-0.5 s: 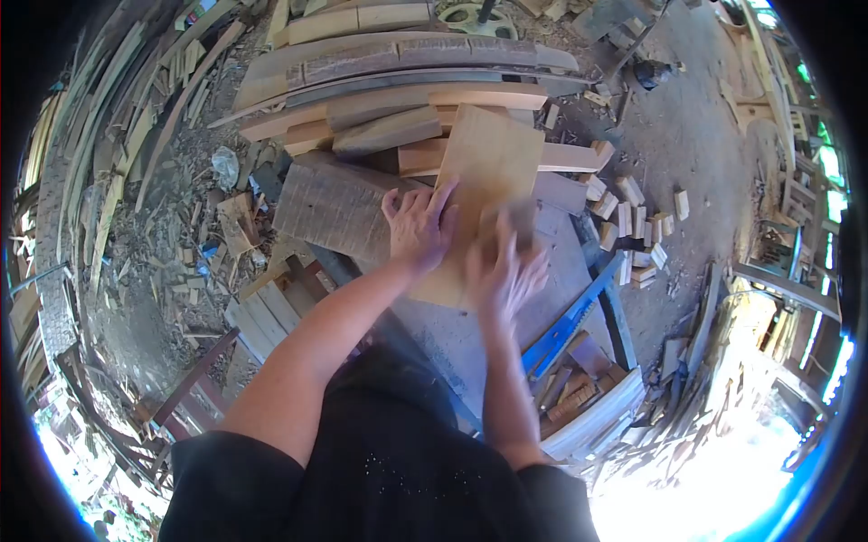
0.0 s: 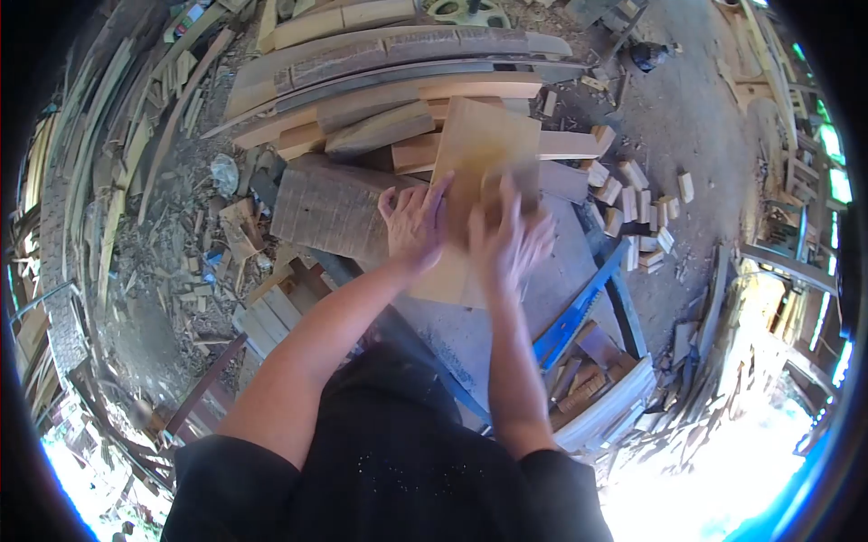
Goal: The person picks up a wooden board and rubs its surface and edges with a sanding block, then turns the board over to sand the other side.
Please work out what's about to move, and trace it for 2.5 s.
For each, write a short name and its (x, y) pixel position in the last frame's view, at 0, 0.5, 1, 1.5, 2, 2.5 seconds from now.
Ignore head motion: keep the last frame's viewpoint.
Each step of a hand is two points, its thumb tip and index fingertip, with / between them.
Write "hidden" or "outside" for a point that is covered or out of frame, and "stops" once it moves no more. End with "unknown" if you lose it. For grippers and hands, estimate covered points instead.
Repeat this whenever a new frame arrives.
brown sanding block: (509, 198) (504, 207) (501, 179) (509, 356) (505, 329) (505, 329)
left hand: (441, 203)/(449, 174) (440, 203)/(448, 175) (438, 201)/(440, 172) (482, 267)/(479, 220) (447, 329)/(461, 294) (450, 344)/(460, 317)
right hand: (479, 214)/(507, 179) (472, 225)/(501, 190) (472, 201)/(499, 168) (483, 364)/(516, 346) (476, 337)/(517, 318) (473, 339)/(518, 319)

